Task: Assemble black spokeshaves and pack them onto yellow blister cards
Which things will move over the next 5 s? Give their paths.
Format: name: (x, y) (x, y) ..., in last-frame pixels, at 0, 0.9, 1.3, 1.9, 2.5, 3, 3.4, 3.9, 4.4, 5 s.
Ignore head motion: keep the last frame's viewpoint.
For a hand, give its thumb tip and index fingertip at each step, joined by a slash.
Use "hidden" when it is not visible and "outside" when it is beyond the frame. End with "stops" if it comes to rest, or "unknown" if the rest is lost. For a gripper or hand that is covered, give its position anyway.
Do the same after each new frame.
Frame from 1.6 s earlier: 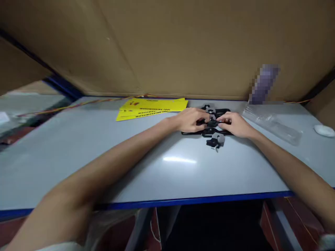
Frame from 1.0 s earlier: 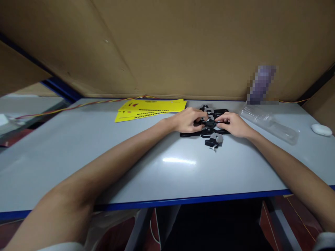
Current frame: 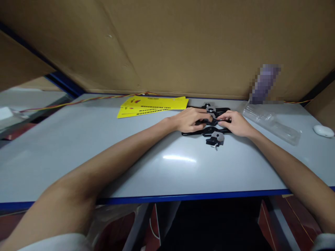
left hand: (204, 125)/(209, 122) (208, 120)/(204, 120) (208, 122)/(212, 118) (209, 114)/(206, 118) (200, 109)/(204, 107) (213, 111)/(208, 111) (214, 113)/(208, 114) (209, 108)/(204, 113) (205, 114)/(209, 114) (204, 115)/(210, 115)
right hand: (218, 123)/(214, 121) (220, 122)/(214, 121) (220, 122)/(215, 121) (218, 124)/(211, 118) (222, 122)/(213, 112) (221, 116)/(221, 116) (221, 116)/(221, 116) (220, 116)/(219, 116) stops

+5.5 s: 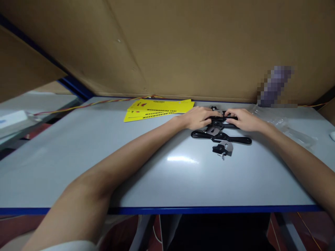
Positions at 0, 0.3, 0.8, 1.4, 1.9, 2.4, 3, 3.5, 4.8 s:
left hand: (210, 120)/(218, 119) (209, 121)/(214, 120) (209, 122)/(217, 119) (208, 121)/(211, 119) (207, 111)/(213, 107) (207, 109)/(210, 110) (211, 112)/(213, 112) (213, 112)/(209, 114) (214, 112)/(211, 104)
right hand: (226, 120)/(224, 119) (226, 120)/(223, 119) (226, 120)/(223, 119) (226, 121)/(224, 120) (227, 120)/(216, 113) (230, 111)/(223, 106) (221, 113)/(223, 114) stops

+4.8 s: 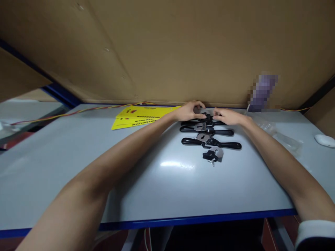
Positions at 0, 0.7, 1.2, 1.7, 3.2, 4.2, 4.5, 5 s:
black cap iron: (209, 155) (209, 155) (209, 155) (209, 155) (209, 155) (209, 155) (209, 155) (217, 144)
left hand: (206, 117)/(204, 109) (206, 116)/(205, 108) (207, 111)/(206, 107) (210, 118)/(209, 112) (199, 133)/(201, 135) (204, 150)/(214, 139) (202, 142)/(205, 131) (202, 144)/(206, 132)
right hand: (213, 118)/(214, 119) (213, 118)/(215, 118) (213, 117)/(215, 118) (213, 118)/(214, 119) (206, 118)/(205, 117) (226, 124)/(218, 125) (213, 160)/(210, 147) (214, 146)/(215, 146)

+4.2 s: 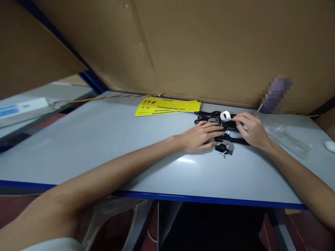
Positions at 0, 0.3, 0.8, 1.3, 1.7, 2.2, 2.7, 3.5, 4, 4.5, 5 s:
black cap iron: (221, 148) (220, 148) (229, 138) (226, 135) (224, 134) (224, 135) (223, 135) hidden hidden hidden hidden
silver thumb screw: (224, 154) (224, 154) (224, 154) (224, 154) (224, 154) (224, 154) (224, 147) (224, 137) stops
left hand: (215, 143)/(225, 135) (213, 136)/(216, 127) (213, 138)/(217, 128) (211, 134)/(210, 136) (209, 135)/(198, 143) (207, 131)/(220, 129) (222, 126)/(213, 135) (221, 144)/(223, 129) (220, 140)/(221, 128) (221, 140)/(212, 138) (221, 143)/(212, 139)
right hand: (237, 122)/(230, 122) (222, 153)/(219, 141) (224, 141)/(225, 141) (221, 131)/(226, 130) (223, 131)/(220, 128) (228, 133)/(220, 128) (220, 153)/(220, 157) (227, 136)/(220, 139) (223, 137)/(221, 140) (225, 137)/(225, 140) (226, 135)/(225, 139)

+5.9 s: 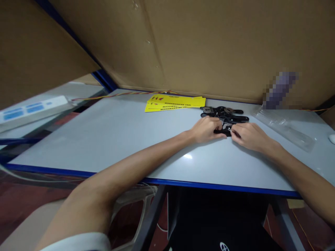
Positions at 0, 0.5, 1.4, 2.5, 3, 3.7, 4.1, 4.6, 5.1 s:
black spokeshave body: (226, 132) (225, 131) (228, 134) (228, 134) (226, 134) (225, 133) (227, 140) (228, 138) (234, 137)
black cap iron: hidden hidden hidden hidden hidden hidden (227, 137) (228, 135) (234, 135)
clear plastic blister shell: (286, 130) (286, 130) (286, 130) (286, 130) (286, 130) (286, 130) (286, 130) (268, 108) (254, 113)
left hand: (226, 136)/(217, 133) (226, 137)/(218, 134) (225, 138)/(218, 134) (226, 138)/(218, 134) (225, 138)/(217, 135) (225, 138)/(218, 134) (221, 143)/(215, 135) (214, 137)/(208, 134) (213, 132)/(213, 134)
right hand: (233, 133)/(234, 137) (230, 133)/(228, 130) (234, 139)/(229, 136) (236, 141)/(233, 139) (232, 132)/(231, 131) (228, 133)/(230, 134) (267, 115)/(277, 109) (264, 109)/(271, 100) (256, 112)/(261, 105)

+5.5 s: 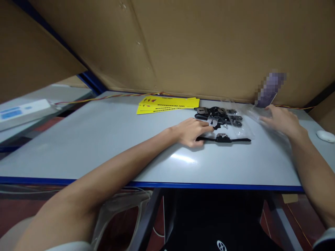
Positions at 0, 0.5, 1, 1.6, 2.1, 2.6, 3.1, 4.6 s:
slotted steel blade: (212, 121) (212, 121) (212, 121) (211, 124) (213, 127) (216, 119) (220, 109) (220, 113)
clear plastic blister shell: (243, 119) (241, 116) (245, 112) (274, 123) (274, 123) hidden hidden hidden
left hand: (202, 141)/(210, 135) (211, 142)/(205, 140) (206, 122)/(200, 127) (202, 123)/(211, 122) (207, 129)/(209, 130) (217, 111)/(217, 113) (213, 125)/(208, 126) (207, 107)/(205, 104)
right hand: (261, 117)/(266, 111) (242, 117)/(242, 108) (244, 110)/(243, 104) (234, 123)/(228, 121) (226, 120)/(225, 119) (219, 114)/(220, 117) (221, 111)/(218, 106) (225, 112)/(217, 112)

